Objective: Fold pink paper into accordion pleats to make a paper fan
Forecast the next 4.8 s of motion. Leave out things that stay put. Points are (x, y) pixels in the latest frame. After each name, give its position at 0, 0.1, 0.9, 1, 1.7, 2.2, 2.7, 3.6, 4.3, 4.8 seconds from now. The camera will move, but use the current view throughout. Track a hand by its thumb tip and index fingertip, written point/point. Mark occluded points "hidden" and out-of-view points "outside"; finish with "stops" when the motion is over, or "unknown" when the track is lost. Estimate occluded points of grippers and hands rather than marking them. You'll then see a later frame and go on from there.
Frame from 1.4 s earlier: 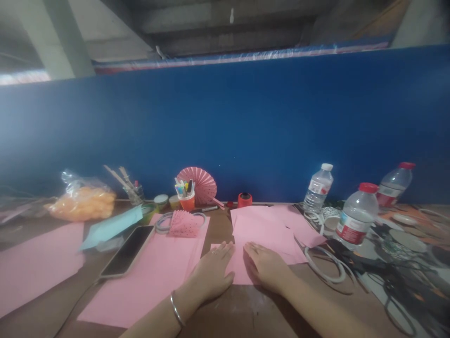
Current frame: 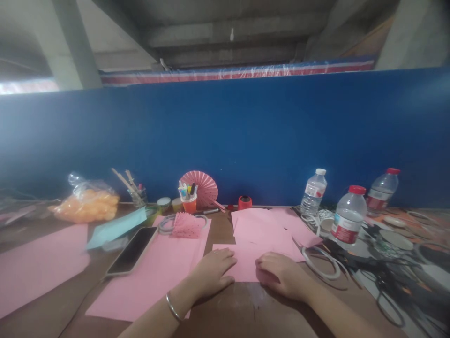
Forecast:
folded pink paper: (245, 263) (245, 263) (241, 267) (241, 269) (235, 254) (233, 240) (228, 248) (235, 258) (237, 259) (243, 251)
left hand: (233, 282)/(240, 262) (234, 281)/(240, 261) (223, 259)/(228, 246) (220, 255)/(227, 251) (217, 241)/(218, 242) (211, 233)/(220, 231) (238, 268)/(238, 244) (231, 252)/(234, 247) (237, 261)/(240, 246) (242, 272)/(238, 240)
right hand: (264, 280)/(257, 270) (264, 277)/(257, 271) (258, 255)/(251, 243) (259, 253)/(252, 244) (251, 274)/(244, 260) (256, 250)/(251, 250) (233, 269)/(236, 272) (247, 251)/(260, 262) (245, 276)/(237, 251) (250, 253)/(264, 223)

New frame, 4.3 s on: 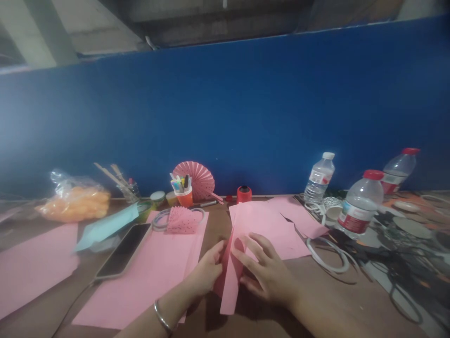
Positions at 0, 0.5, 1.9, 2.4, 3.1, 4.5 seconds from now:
folded pink paper: (235, 259) (241, 251) (257, 249) stops
left hand: (235, 262)/(238, 244) (241, 275)/(235, 238) (241, 210)/(238, 202) (244, 211)/(240, 203) (240, 205)/(242, 210) (244, 208)/(247, 211)
right hand: (245, 278)/(234, 251) (249, 254)/(264, 219) (234, 230)/(231, 218) (245, 211)/(247, 210) (247, 211)/(246, 213) (248, 211)/(250, 214)

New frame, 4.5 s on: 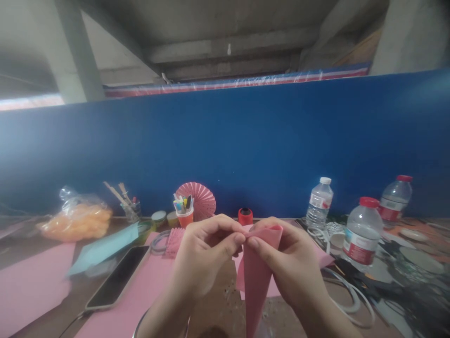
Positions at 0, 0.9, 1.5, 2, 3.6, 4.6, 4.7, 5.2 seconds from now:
folded pink paper: (258, 274) (246, 275) (245, 277) (249, 266) (268, 229) (243, 284) (243, 294) (243, 293)
left hand: (245, 235)/(247, 238) (230, 224)/(237, 225) (247, 230)/(246, 213) (247, 233)/(255, 218) (248, 233)/(254, 231) unknown
right hand: (248, 238)/(250, 241) (248, 234)/(248, 234) (257, 219)/(255, 223) (259, 215)/(254, 213) (303, 194)/(304, 196) (280, 282)/(284, 291) (280, 298)/(283, 311) (269, 308)/(263, 305)

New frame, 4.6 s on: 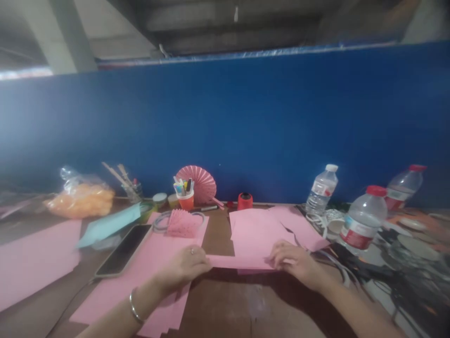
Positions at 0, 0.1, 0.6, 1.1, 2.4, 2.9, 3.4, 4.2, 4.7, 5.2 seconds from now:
folded pink paper: (239, 262) (238, 270) (239, 269) (242, 269) (253, 267) (252, 266) (244, 270) (226, 268) (235, 268) (234, 267)
right hand: (275, 261)/(278, 269) (273, 275)/(275, 286) (262, 283)/(256, 280) (259, 282)/(247, 278) (273, 273)/(268, 274) (275, 276)/(273, 282) (245, 269)/(239, 261) (245, 273)/(241, 271) stops

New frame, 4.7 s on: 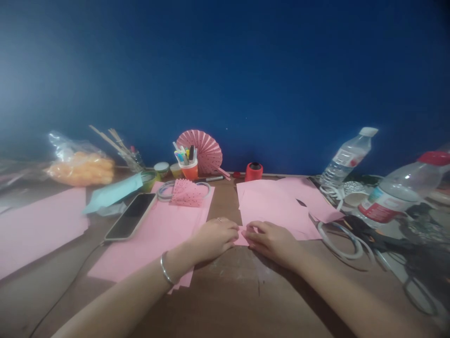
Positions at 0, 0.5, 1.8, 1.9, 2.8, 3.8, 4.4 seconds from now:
left hand: (235, 242)/(236, 241) (235, 240)/(238, 243) (220, 243)/(225, 229) (218, 244)/(225, 229) (230, 234)/(231, 226) (226, 234)/(230, 224) (224, 230)/(228, 234)
right hand: (251, 242)/(244, 235) (250, 242)/(245, 238) (250, 244)/(241, 235) (255, 245)/(246, 232) (251, 232)/(248, 229) (260, 232)/(249, 224) (254, 237)/(248, 235)

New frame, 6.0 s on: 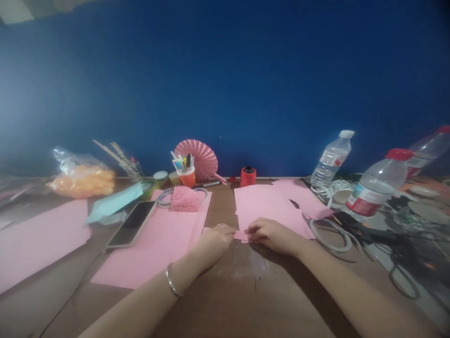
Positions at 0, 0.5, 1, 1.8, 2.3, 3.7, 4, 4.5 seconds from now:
left hand: (231, 239)/(236, 239) (233, 242)/(239, 242) (234, 242)/(240, 242) (234, 242)/(238, 241) (235, 241)/(238, 242) (240, 242)/(247, 243) stops
right hand: (251, 240)/(247, 244) (260, 241)/(259, 241) (242, 241)/(244, 239) (253, 238)/(248, 239) (255, 242)/(246, 235) (258, 242)/(256, 244) (248, 238)/(245, 237) (270, 240)/(277, 238)

